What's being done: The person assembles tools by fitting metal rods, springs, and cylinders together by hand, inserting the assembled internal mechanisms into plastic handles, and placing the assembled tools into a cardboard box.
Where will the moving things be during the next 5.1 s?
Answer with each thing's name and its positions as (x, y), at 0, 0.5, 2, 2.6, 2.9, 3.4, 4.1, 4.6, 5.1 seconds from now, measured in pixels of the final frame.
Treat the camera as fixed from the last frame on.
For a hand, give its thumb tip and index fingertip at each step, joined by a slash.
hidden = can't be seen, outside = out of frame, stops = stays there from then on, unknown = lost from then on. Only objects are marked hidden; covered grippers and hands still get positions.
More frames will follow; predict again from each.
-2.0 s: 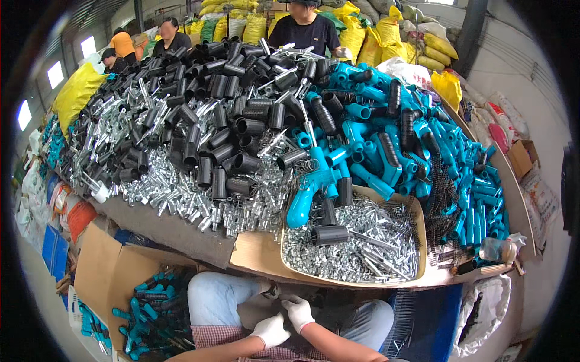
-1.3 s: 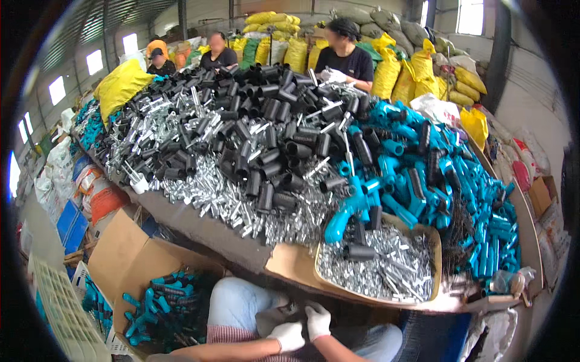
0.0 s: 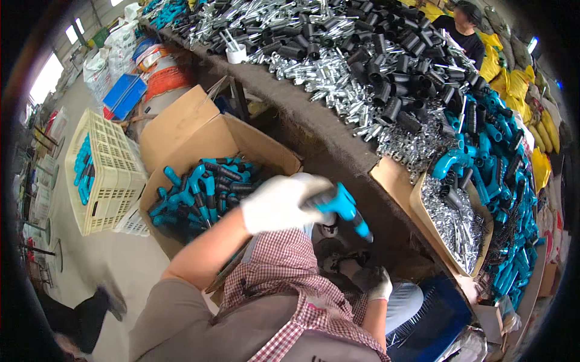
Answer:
assembled teal and black tool: (339, 205) (207, 149) (213, 156) stops
handful of metal parts: hidden hidden hidden hidden (459, 90) (388, 52) (320, 48) hidden hidden
left hand: (320, 216)/(327, 187) (188, 155)/(183, 146) (439, 114)/(435, 113) (440, 109)/(437, 107) (454, 112)/(449, 110) (394, 30)/(399, 33) (327, 54)/(324, 57) (369, 46)/(353, 50) (415, 73)/(411, 57)
right hand: (383, 260)/(379, 254) (369, 262)/(366, 257) (438, 209)/(442, 202) (436, 206)/(439, 198) (436, 207)/(439, 200) (436, 205)/(442, 199) (437, 213)/(452, 196) (437, 214)/(449, 200) (436, 211)/(448, 195)

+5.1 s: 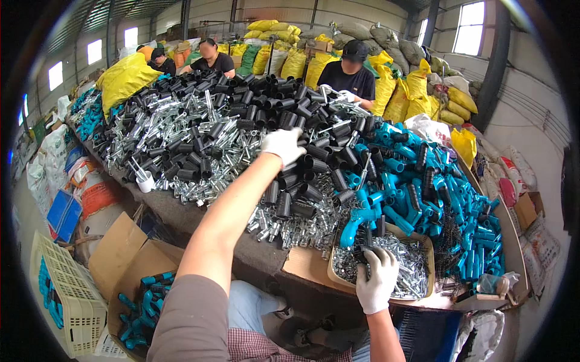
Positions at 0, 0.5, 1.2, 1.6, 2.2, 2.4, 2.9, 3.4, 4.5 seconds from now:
slotted metal cylinder body: hidden hidden hidden hidden hidden hidden (214, 143) (275, 287) (307, 342)
left hand: (305, 150)/(298, 135) (312, 161)/(305, 142) (236, 234)/(222, 219) (234, 231)/(224, 217) (241, 137)/(241, 139) (237, 128)/(239, 130) (219, 143)/(221, 138) (254, 290)/(264, 281) (323, 359)/(319, 335)
right hand: (364, 268)/(368, 251) (365, 267)/(371, 251) (364, 267)/(370, 251) (370, 267)/(375, 253) (369, 270)/(373, 255) (368, 270)/(371, 255) (366, 266)/(372, 251) (318, 311)/(313, 297) (320, 343)/(308, 336)

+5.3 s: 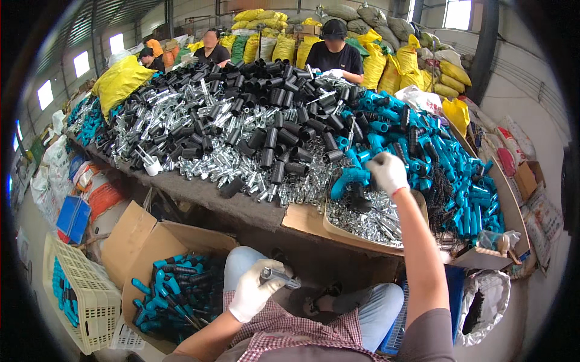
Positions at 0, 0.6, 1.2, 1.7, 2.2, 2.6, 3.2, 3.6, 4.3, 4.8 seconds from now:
slotted metal cylinder body: (279, 277) (289, 256) (314, 301) (315, 304) (316, 298) (319, 296) (294, 272) (297, 275) (316, 301) (310, 295)
dark coil spring: hidden (338, 267) (332, 304) hidden hidden hidden hidden hidden hidden hidden
thin metal rod with thick end: hidden hidden hidden hidden hidden (420, 298) (319, 295) (317, 294) hidden hidden
left hand: (285, 283)/(280, 269) (268, 246)/(262, 225) (313, 312)/(319, 295) (311, 312)/(314, 302) (313, 306)/(313, 296) (316, 301)/(316, 292) (288, 289)/(285, 269) (291, 290)/(289, 270) (298, 307)/(302, 297) (294, 293)/(297, 288)
right hand: (368, 163)/(373, 162) (352, 275)/(351, 265) (336, 296)/(327, 301) (409, 311)/(410, 309) (401, 310)/(400, 308) (419, 299)/(422, 300) (322, 299)/(315, 290) (318, 299)/(318, 295) (333, 304)/(335, 295) (338, 285)/(324, 283)

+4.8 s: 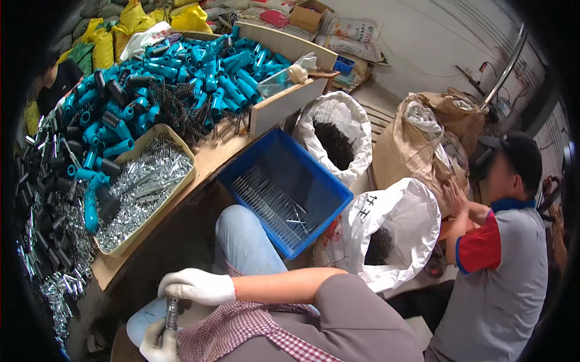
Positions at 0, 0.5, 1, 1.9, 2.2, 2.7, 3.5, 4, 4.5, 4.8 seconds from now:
slotted metal cylinder body: (171, 317) (163, 324) (144, 332) (156, 338) (160, 330) (165, 327) (167, 315) (163, 315) (156, 315) (154, 304)
left hand: (165, 328)/(163, 320) (162, 337)/(159, 329) (144, 348)/(136, 336) (159, 349)/(152, 341) (168, 344)/(157, 332) (170, 341)/(161, 330) (173, 325)/(165, 317) (166, 327)/(159, 318) (154, 328)/(152, 320) (154, 316)/(148, 308)
right hand: (166, 291)/(164, 297) (159, 299)/(155, 305) (138, 316)/(135, 322) (151, 317)/(149, 320) (153, 298)/(147, 300) (160, 293)/(155, 301) (159, 285)/(155, 292) (185, 131)/(184, 131) (197, 105)/(202, 104) (198, 106)/(203, 108)

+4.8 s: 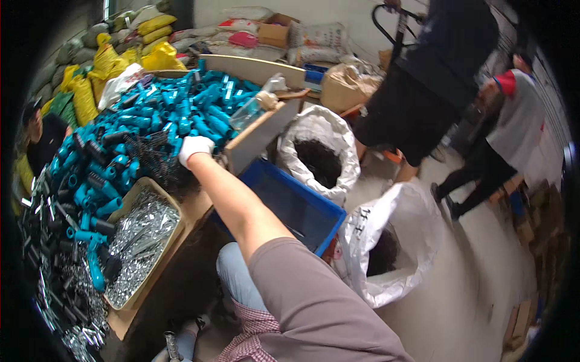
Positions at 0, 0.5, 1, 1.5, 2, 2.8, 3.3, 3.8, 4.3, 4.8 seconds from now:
slotted metal cylinder body: (171, 346) (167, 342) (164, 357) (167, 360) (163, 357) (180, 359) hidden hidden hidden hidden
teal plastic tube housing: hidden hidden (231, 353) (188, 328) (189, 332) (192, 339) (200, 358) (202, 361) (192, 345) (191, 346)
left hand: (173, 357)/(167, 349) (170, 357)/(165, 348) outside/(158, 359) outside outside/(159, 359) outside/(168, 360) outside/(185, 355) (211, 360)/(200, 346) (197, 355)/(183, 342) (199, 356)/(183, 341)
right hand: (182, 146)/(188, 147) (193, 118)/(202, 113) (215, 345)/(217, 337) (198, 334)/(188, 324) (204, 334)/(198, 324) (204, 338)/(200, 330) (209, 358)/(209, 351) outside/(198, 356) (149, 221)/(151, 218) (153, 221)/(153, 217)

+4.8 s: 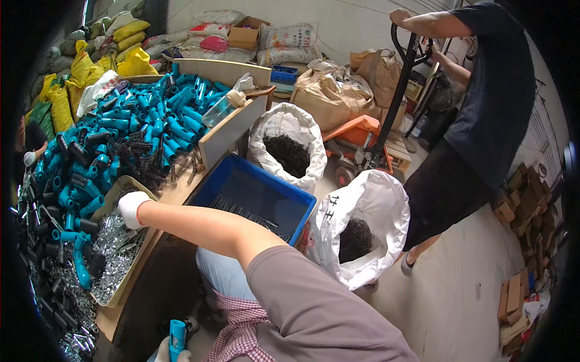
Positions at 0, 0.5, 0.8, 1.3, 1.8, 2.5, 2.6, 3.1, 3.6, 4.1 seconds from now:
teal plastic tube housing: (177, 339) (179, 342) (178, 348) (179, 346) (173, 350) (173, 354) (173, 353) (181, 359) (182, 361) (168, 347)
left hand: (186, 350)/(169, 335) (190, 353)/(173, 343) (191, 358)/(172, 347) (192, 356)/(173, 346) outside/(167, 351) (187, 354)/(168, 346) (188, 352)/(170, 345) (193, 358)/(180, 352) (190, 360)/(176, 348) (176, 359)/(158, 347)
right hand: (131, 221)/(131, 217) (137, 210)/(141, 205) (144, 195)/(143, 193) (141, 204)/(146, 199) (136, 199)/(139, 194) (177, 339)/(169, 336) (182, 339)/(172, 339) (190, 344)/(182, 333) (194, 361)/(195, 350) (125, 256)/(126, 253)

